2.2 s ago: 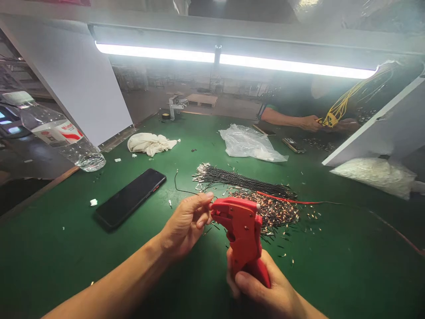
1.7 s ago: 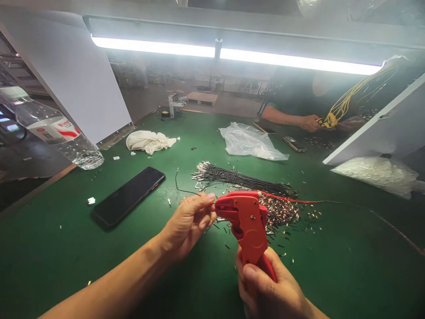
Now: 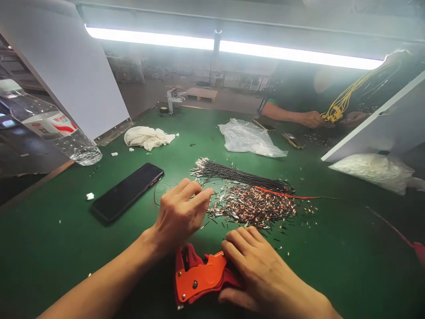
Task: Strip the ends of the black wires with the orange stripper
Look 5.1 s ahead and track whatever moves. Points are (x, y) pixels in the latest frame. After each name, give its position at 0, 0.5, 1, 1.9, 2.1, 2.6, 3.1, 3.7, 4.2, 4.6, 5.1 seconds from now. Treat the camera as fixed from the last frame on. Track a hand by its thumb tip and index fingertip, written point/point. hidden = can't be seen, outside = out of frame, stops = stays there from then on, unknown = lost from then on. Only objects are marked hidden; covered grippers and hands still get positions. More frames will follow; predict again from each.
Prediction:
orange and red wire stripper: (212, 272) (215, 279) (215, 279) (215, 279) (215, 279) (215, 279) (215, 279) (216, 279) (214, 279) (240, 217) (268, 197)
thin black wire: (166, 206) (183, 217) (184, 223) (176, 239) (174, 228) (177, 206) (194, 181) (199, 180) (197, 183) (199, 186) (182, 187)
left hand: (206, 197)/(214, 193) (224, 222)/(230, 225) (227, 232)/(223, 240) (230, 233)/(231, 240) (224, 222)/(228, 226) (220, 214)/(224, 214) (220, 211)/(225, 202) (216, 205)/(224, 201) (202, 194)/(197, 168) (211, 188)/(206, 184) (206, 184)/(200, 185)
right hand: (217, 306)/(227, 263) (241, 225)/(236, 225) (243, 232)/(236, 236) (266, 209)/(259, 212) (252, 211)/(243, 210) (251, 207)/(243, 199) (249, 220)/(239, 215) (231, 254)/(231, 252) (244, 309)/(226, 259) (251, 244)/(243, 225) (275, 230)/(257, 211)

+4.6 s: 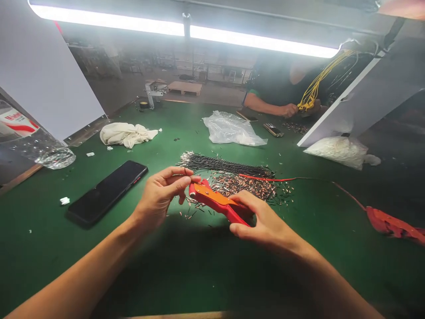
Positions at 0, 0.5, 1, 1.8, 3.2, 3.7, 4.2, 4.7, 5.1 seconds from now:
orange and red wire stripper: (222, 203) (243, 179) (232, 188) (235, 186) (230, 189) (232, 183) (252, 168) (213, 180) (210, 194)
thin black wire: (181, 177) (164, 180) (148, 208) (154, 216) (151, 223) (145, 218) (141, 216) (124, 228) (137, 257)
left hand: (192, 178)/(188, 175) (188, 175)/(182, 177) (189, 179)/(187, 185) (190, 185)/(189, 192) (191, 186)/(190, 190) (188, 182)/(189, 187) (186, 176)/(191, 183) (174, 179)/(180, 176) (196, 205)/(199, 198)
right hand: (234, 226)/(227, 210) (251, 209)/(237, 195) (240, 208)/(225, 203) (233, 215)/(227, 202) (228, 213)/(226, 202) (231, 223)/(230, 196) (242, 202)/(243, 180) (220, 225)/(204, 198) (223, 238)/(200, 216)

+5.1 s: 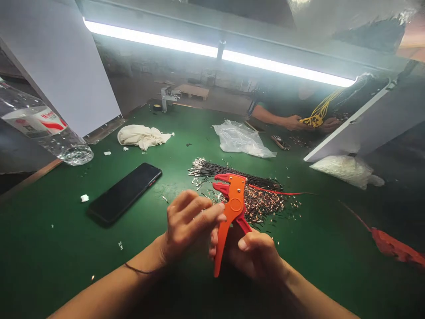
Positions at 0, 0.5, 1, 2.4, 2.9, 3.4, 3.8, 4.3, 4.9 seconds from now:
orange and red wire stripper: (234, 206) (239, 215) (236, 222) (238, 222) (261, 204) (256, 211) (252, 215) (261, 217) (249, 231)
thin black wire: (169, 261) (177, 256) (178, 263) (178, 244) (199, 222) (185, 197) (191, 197) (186, 184) (184, 179)
left hand: (220, 216)/(225, 210) (211, 207)/(217, 210) (216, 219)/(217, 237) (215, 212)/(217, 229) (229, 211)/(222, 233) (225, 199)/(218, 217) (233, 209)/(221, 225) (208, 182)/(206, 196) (201, 174)/(204, 185)
right hand: (243, 250)/(221, 227) (245, 266)/(223, 229) (239, 261)/(220, 240) (236, 236)/(229, 252) (253, 224)/(239, 215) (250, 234)/(232, 217) (248, 239)/(228, 224) (254, 241)/(237, 220) (244, 259)/(223, 238)

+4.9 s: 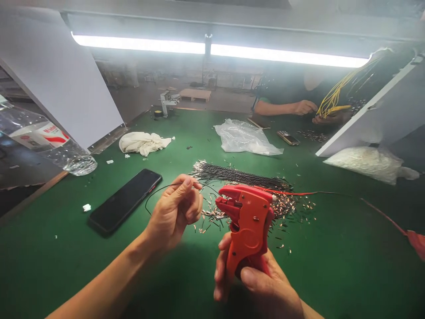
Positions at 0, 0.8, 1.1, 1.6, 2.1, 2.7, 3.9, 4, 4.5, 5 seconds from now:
orange and red wire stripper: (250, 239) (245, 241) (248, 240) (250, 234) (249, 241) (242, 244) (267, 222) (274, 217) (271, 215) (268, 218)
thin black wire: (175, 184) (177, 188) (178, 189) (178, 190) (176, 184) (185, 185) (187, 190) (187, 191) (194, 200) (198, 203)
left hand: (194, 178)/(198, 189) (201, 182)/(204, 194) (204, 184)/(208, 196) (207, 186)/(209, 201) (207, 186)/(203, 201) (200, 180)/(204, 196) (204, 186)/(214, 196) (209, 190)/(216, 197) (211, 200)/(204, 236) (209, 205)/(218, 205)
right hand: (244, 274)/(221, 248) (239, 269)/(220, 254) (239, 268)/(225, 257) (245, 252)/(235, 268) (246, 265)/(232, 268) (240, 274)/(222, 263) (257, 247)/(238, 226) (265, 241)/(246, 215) (262, 235)/(242, 220) (264, 246)/(240, 225)

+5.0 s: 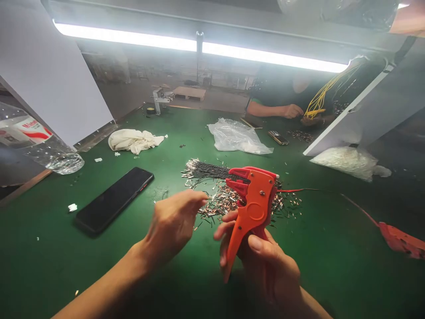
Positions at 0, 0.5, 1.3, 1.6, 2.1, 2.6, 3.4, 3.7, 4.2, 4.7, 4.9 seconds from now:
orange and red wire stripper: (255, 213) (244, 232) (241, 238) (239, 241) (242, 233) (243, 233) (243, 230) (243, 224) (231, 228) stops
thin black wire: (189, 200) (186, 192) (191, 196) (192, 200) (190, 196) (193, 197) (195, 196) (196, 195) (185, 198) (185, 191) (184, 191)
left hand: (200, 202)/(209, 202) (187, 192)/(198, 193) (192, 195)/(203, 200) (189, 198)/(202, 204) (185, 197)/(198, 199) (186, 195)/(199, 200) (194, 197)/(200, 198) (193, 198)/(203, 200) (178, 193)/(196, 197) (174, 188)/(189, 193) (169, 189)/(188, 189)
right hand: (251, 240)/(229, 220) (244, 266)/(217, 246) (239, 268)/(215, 254) (239, 272)/(219, 261) (240, 265)/(219, 247) (241, 261)/(223, 256) (241, 247)/(231, 263) (240, 237)/(228, 257) (230, 242)/(209, 238) (228, 260)/(214, 245) (228, 262)/(212, 245)

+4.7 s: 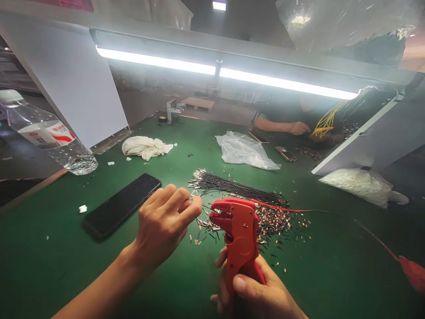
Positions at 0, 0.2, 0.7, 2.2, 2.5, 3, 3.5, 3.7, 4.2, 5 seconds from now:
orange and red wire stripper: (242, 246) (241, 247) (245, 246) (252, 247) (253, 245) (246, 241) (243, 246) (244, 246) (247, 243) (245, 248)
thin black wire: (195, 204) (194, 203) (197, 205) (199, 210) (203, 210) (200, 209) (201, 211) (200, 211) (200, 210) (182, 199)
left hand: (185, 199)/(199, 205) (179, 200)/(198, 202) (182, 200)/(199, 203) (201, 208)/(206, 211) (204, 215)/(213, 215) (198, 207)/(212, 212) (196, 207)/(212, 213) (195, 206)/(211, 214) (199, 207)/(210, 212) (191, 196)/(195, 198)
right hand: (236, 282)/(219, 263) (235, 285)/(218, 263) (239, 280)/(220, 260) (240, 263)/(241, 279) (242, 258)/(244, 276) (237, 255)/(241, 290) (236, 260)/(230, 286) (237, 262)/(230, 288) (240, 262)/(237, 284) (243, 278)/(220, 264)

